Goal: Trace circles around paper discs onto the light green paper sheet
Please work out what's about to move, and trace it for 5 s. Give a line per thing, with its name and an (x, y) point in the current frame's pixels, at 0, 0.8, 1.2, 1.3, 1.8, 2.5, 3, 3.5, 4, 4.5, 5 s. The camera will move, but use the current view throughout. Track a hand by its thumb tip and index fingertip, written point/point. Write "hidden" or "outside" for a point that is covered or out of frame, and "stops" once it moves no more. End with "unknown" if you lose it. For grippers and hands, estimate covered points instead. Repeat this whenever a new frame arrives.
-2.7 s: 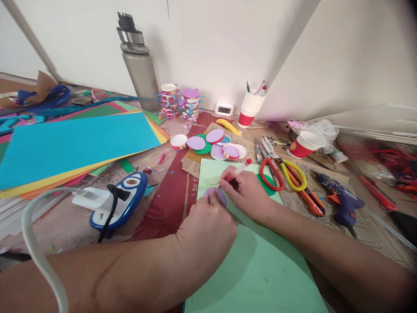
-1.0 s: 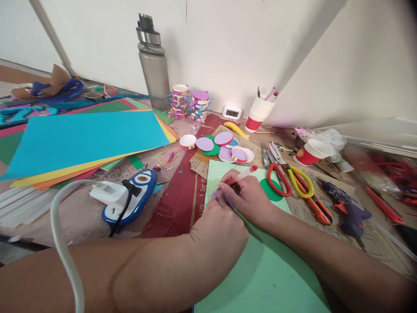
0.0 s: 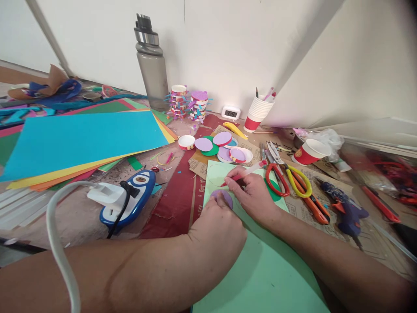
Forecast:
red and white pen: (238, 179) (242, 178) (245, 178) (245, 178) (247, 176) (249, 174) (243, 189) (240, 191) (242, 190) (250, 182) (244, 182)
left hand: (231, 223)/(230, 210) (229, 224)/(229, 209) (230, 224)/(229, 212) (227, 224)/(229, 213) (232, 226)/(228, 212) (231, 220)/(229, 200) (233, 223)/(230, 201) (235, 220)/(229, 200) (239, 232)/(232, 206) (238, 232)/(232, 205) (246, 241)/(240, 209)
right hand: (225, 180)/(227, 186) (224, 182)/(227, 191) (227, 183)/(230, 192) (228, 183)/(231, 192) (230, 180)/(232, 189) (232, 177)/(233, 183) (223, 188)/(222, 180) (224, 189)/(222, 183) (223, 188)/(224, 181) (231, 175)/(230, 173) (222, 185)/(223, 188)

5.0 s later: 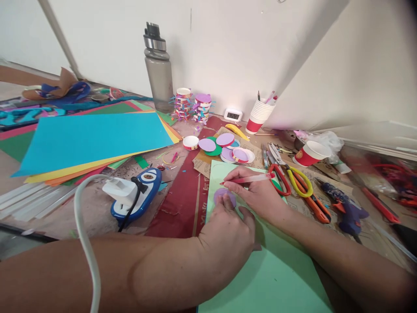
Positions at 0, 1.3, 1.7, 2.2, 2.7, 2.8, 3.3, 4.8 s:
red and white pen: (247, 180) (240, 182) (240, 182) (238, 182) (238, 180) (239, 180) (235, 184) (267, 195)
left hand: (248, 238)/(242, 207) outside/(249, 218) outside/(250, 221) outside/(248, 220) (271, 312)/(250, 219) (272, 312)/(251, 219) outside/(249, 221) (224, 197)/(226, 204)
right hand: (225, 183)/(226, 185) (220, 186)/(222, 191) (218, 188)/(220, 192) (216, 190)/(219, 196) (218, 188)/(221, 196) (218, 189)/(221, 196) (215, 194)/(218, 200) (244, 189)/(242, 192)

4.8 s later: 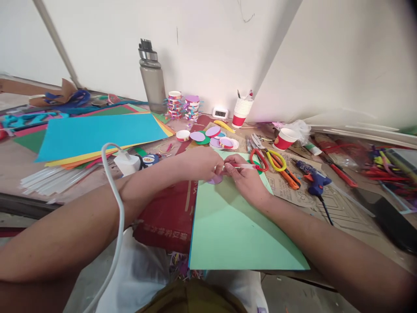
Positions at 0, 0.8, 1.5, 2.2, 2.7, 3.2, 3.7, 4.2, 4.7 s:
red and white pen: (244, 166) (255, 164) (225, 169) (224, 170) (225, 171) (229, 171) (232, 170) (235, 168) (235, 166)
right hand: (225, 163)/(225, 168) (234, 161)/(235, 162) (207, 175)/(209, 179) (208, 176)/(208, 179) (209, 177)/(210, 181) (211, 179)/(213, 183) (214, 179)/(217, 184) (219, 178)/(221, 182) (222, 177)/(225, 182)

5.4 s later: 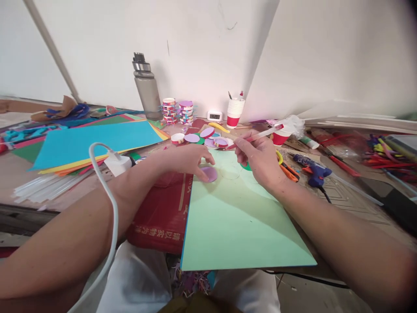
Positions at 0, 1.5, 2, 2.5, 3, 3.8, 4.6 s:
purple paper disc: (208, 174) (232, 188) (220, 140) (213, 143) (231, 170) (200, 195) (199, 187)
red and white pen: (262, 135) (269, 150) (273, 147) (272, 153) (270, 155) (267, 165) (243, 182)
left hand: (208, 179)/(211, 166) (239, 185)/(239, 179) (223, 136)/(218, 135) (214, 138)/(208, 135) (233, 166)/(228, 161) (207, 191)/(205, 189) (204, 181)/(202, 179)
right hand: (233, 139)/(239, 145) (253, 148)/(248, 147) (261, 142)/(253, 145) (258, 147)/(252, 148) (256, 150)/(251, 152) (245, 161)/(241, 162) (233, 182)/(222, 180)

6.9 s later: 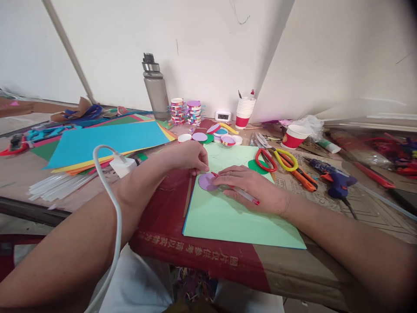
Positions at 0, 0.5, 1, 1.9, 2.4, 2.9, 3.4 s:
left hand: (206, 172)/(203, 172) (203, 175)/(201, 173) (203, 175)/(202, 173) (203, 176)/(202, 173) (202, 168)/(200, 171) (205, 182)/(208, 188) (205, 183)/(206, 188)

